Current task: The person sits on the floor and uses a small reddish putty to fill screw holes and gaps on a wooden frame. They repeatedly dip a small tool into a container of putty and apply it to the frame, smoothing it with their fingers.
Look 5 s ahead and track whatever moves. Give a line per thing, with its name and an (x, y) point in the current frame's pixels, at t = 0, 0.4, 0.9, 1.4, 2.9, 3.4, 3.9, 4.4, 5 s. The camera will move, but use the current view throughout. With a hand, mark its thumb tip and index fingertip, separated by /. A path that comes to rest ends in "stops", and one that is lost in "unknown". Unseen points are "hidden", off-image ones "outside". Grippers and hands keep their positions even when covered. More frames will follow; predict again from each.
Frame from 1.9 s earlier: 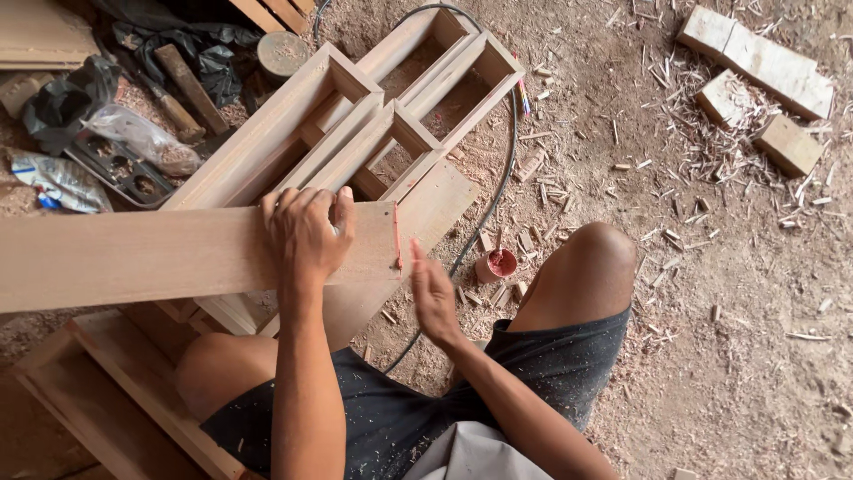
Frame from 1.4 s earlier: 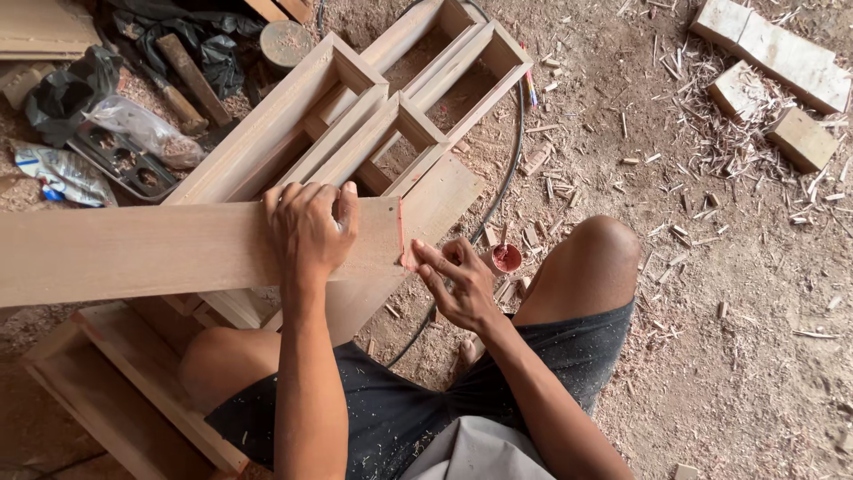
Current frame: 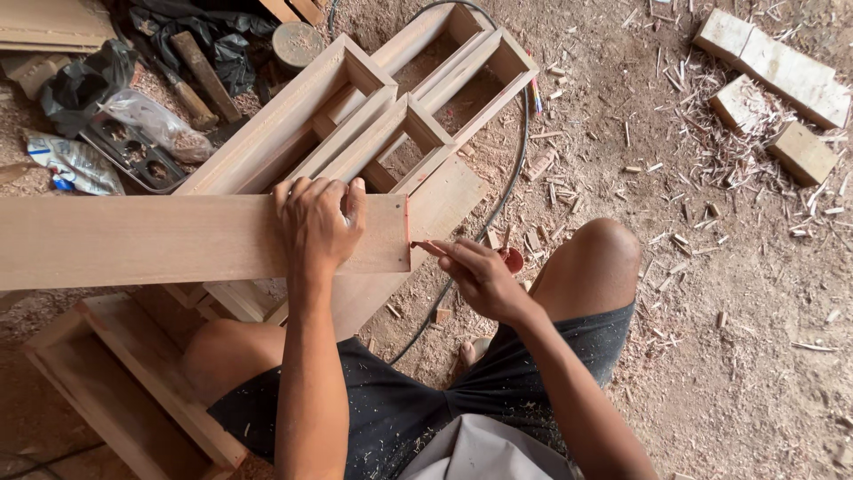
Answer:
small putty knife: (429, 248) (419, 265) (424, 255) (422, 251) (419, 289) (414, 292) (413, 288) (417, 282) (440, 248)
right hand: (442, 264)/(427, 241) (419, 284)/(415, 247) (427, 275)/(423, 242) (422, 271)/(414, 240) (422, 311)/(415, 275) (410, 311)/(415, 271) (410, 302)/(412, 272) (427, 293)/(423, 261) (449, 264)/(442, 240)

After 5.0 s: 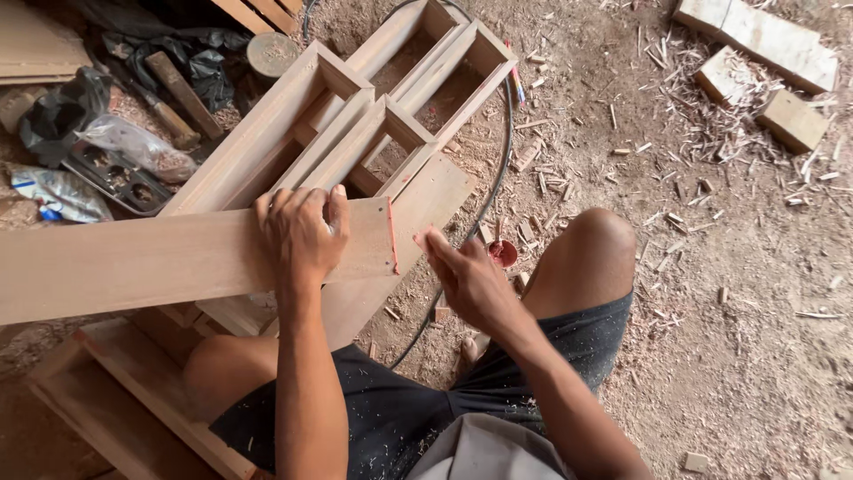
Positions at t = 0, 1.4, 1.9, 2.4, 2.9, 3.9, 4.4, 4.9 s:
long rectangular wooden frame: (184, 259) (199, 242) (197, 244) (205, 246) (209, 246) (207, 247) (211, 248) (215, 244)
small putty knife: (426, 245) (450, 224) (411, 228) (419, 214) (428, 219) (428, 224) (428, 255) (429, 209)
left hand: (336, 187)/(329, 207) (359, 172)/(353, 188) (350, 179)/(339, 195) (353, 180)/(342, 196) (358, 178)/(348, 195) (356, 180)/(345, 194) (358, 178)/(348, 196) (363, 175)/(355, 192)
right hand: (436, 261)/(428, 237) (460, 238)/(442, 216) (416, 240)/(407, 212) (429, 228)/(417, 205) (440, 227)/(419, 206) (429, 234)/(419, 218) (430, 262)/(417, 247) (438, 224)/(419, 205)

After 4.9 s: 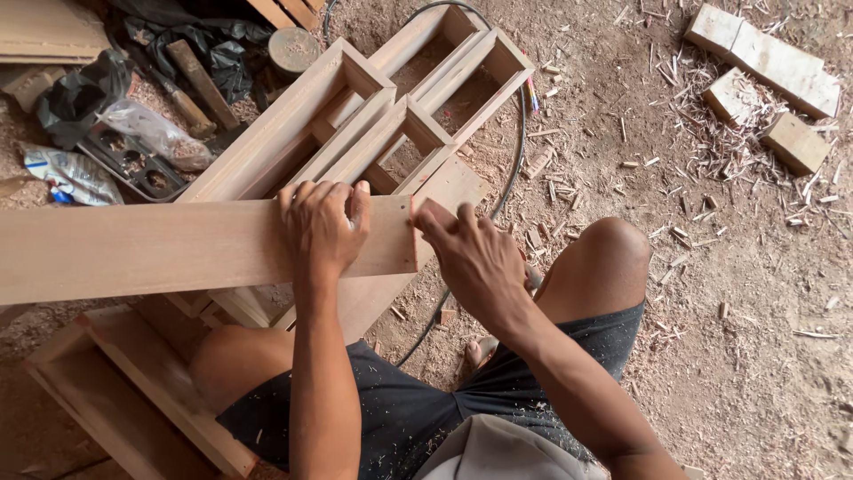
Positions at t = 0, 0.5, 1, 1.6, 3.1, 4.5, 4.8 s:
small putty knife: (429, 220) (427, 244) (427, 228) (430, 234) (428, 213) (490, 263) (468, 264)
left hand: (362, 181)/(352, 198) (365, 182)/(354, 194) (364, 180)/(352, 195) (363, 180)/(351, 195) (362, 181)/(349, 197) (380, 173)/(369, 184) (379, 175)/(371, 189)
right hand: (438, 236)/(419, 215) (440, 256)/(426, 241) (435, 250)/(432, 225) (439, 247)/(426, 234) (440, 218)/(425, 209) (460, 256)/(473, 266) (471, 270)/(460, 262)

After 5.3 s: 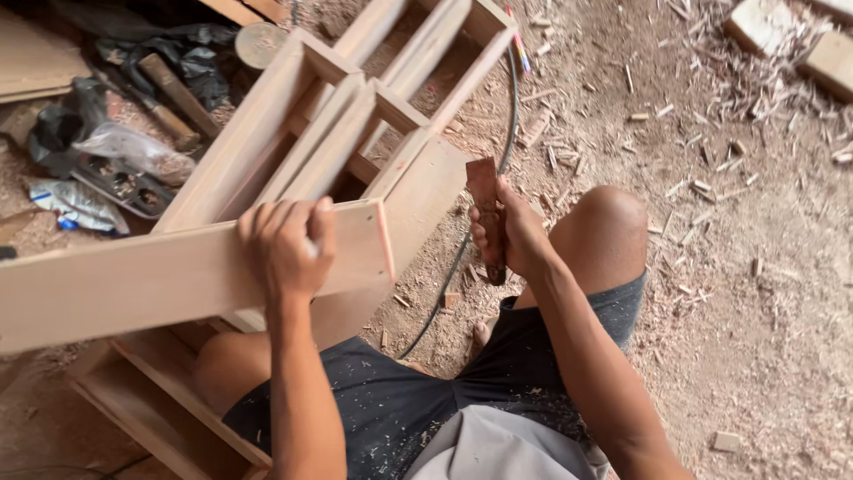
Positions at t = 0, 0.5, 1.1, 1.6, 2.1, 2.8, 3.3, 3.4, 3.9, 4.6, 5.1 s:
long rectangular wooden frame: (187, 277) (213, 292) (211, 295) (207, 292) (206, 276) (199, 264) (207, 251) (212, 265) (248, 276) (259, 301) (261, 306)
small putty knife: (488, 217) (445, 229) (425, 273) (415, 275) (439, 266) (485, 267) (471, 241) (476, 229) (484, 187) (500, 187) (504, 195)
left hand: (322, 199)/(321, 215) (318, 260)/(322, 271) (325, 256)/(328, 270) (331, 235)/(329, 252) (337, 201)/(335, 221) (347, 185)/(345, 207) (340, 168)/(339, 198) (305, 183)/(308, 206) (244, 300)/(258, 302) (384, 242)/(382, 252) (401, 247)/(393, 244)
right hand: (501, 178)/(477, 211) (464, 216)/(450, 242) (434, 279)/(416, 264) (421, 285)/(410, 263) (446, 275)/(432, 258) (448, 263)/(430, 241) (463, 242)/(462, 241) (467, 230)/(465, 227) (482, 181)/(469, 172) (497, 160)/(489, 169) (502, 167)/(492, 193)

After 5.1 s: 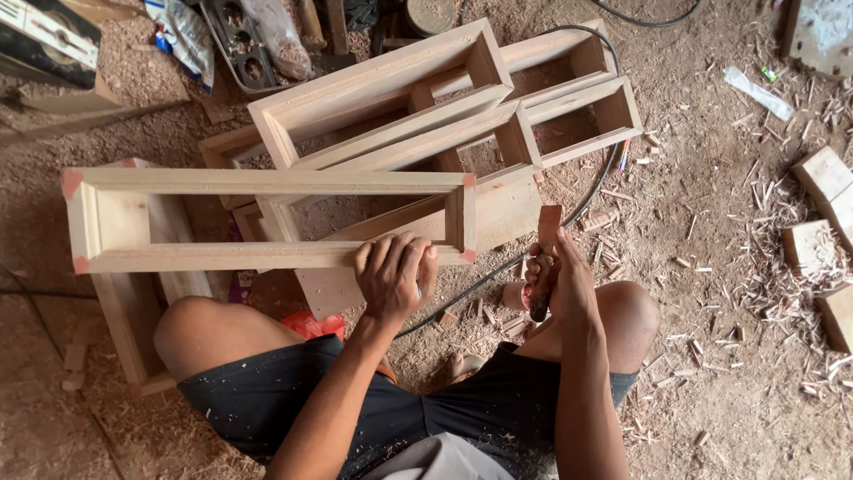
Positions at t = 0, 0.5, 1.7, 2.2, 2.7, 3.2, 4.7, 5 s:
long rectangular wooden frame: (269, 220) (267, 226) (265, 230) (284, 227) (303, 224) (279, 217) (385, 324) (385, 324)
small putty knife: (545, 256) (535, 262) (541, 271) (526, 263) (534, 247) (549, 262) (577, 242) outside
left hand: (432, 246)/(424, 238) (453, 274)/(430, 242) (461, 274)/(436, 253) (438, 267)/(423, 248) (401, 264)/(417, 239) (271, 267)/(254, 235) (277, 51)/(267, 11) unknown
right hand: (560, 231)/(536, 248) (547, 238)/(529, 247) (551, 248)/(531, 244) (538, 247)/(523, 230) (543, 247)/(529, 227) (561, 248)/(548, 226) (604, 210)/(583, 222) outside

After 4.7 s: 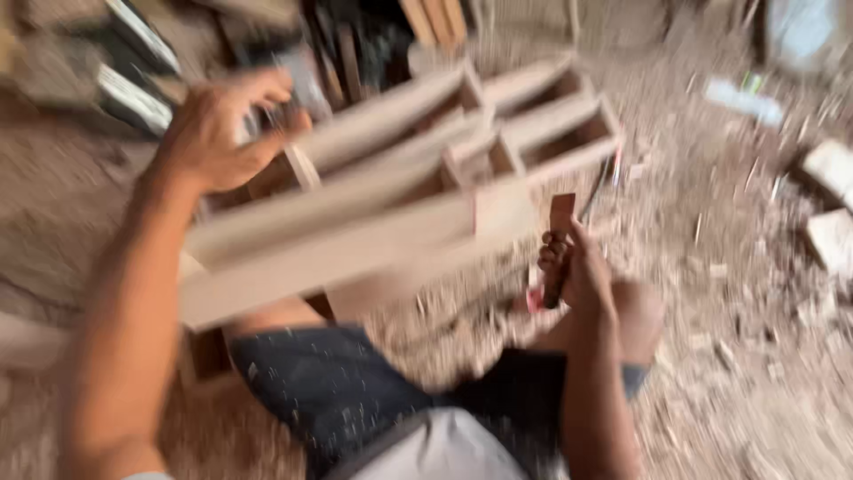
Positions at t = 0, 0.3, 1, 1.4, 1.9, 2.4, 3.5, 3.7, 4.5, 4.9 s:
long rectangular wooden frame: (333, 243) (333, 243) (313, 224) (336, 195) (324, 152) (376, 131) (321, 150) (297, 190) (343, 211) (355, 213)
small putty knife: (557, 247) outside (603, 234) (590, 229) (587, 226) (589, 225) (612, 238) (610, 246) (572, 327) (593, 328)
left hand: (267, 96)/(263, 73) outside (346, 231)/(350, 221) (369, 207)/(376, 196) (350, 170)/(367, 156) (413, 155)/(410, 129) (254, 110)/(269, 85) (242, 169)/(257, 155) (301, 189)/(298, 182) (513, 371)/(507, 364)
right hand: (577, 215)/(561, 228) outside (627, 206)/(592, 223) (611, 202)/(586, 209) (604, 191)/(579, 212) (609, 189)/(579, 210) (638, 206)/(608, 219) (638, 213)/(608, 223) (582, 327)/(581, 345) (601, 339)/(601, 352)

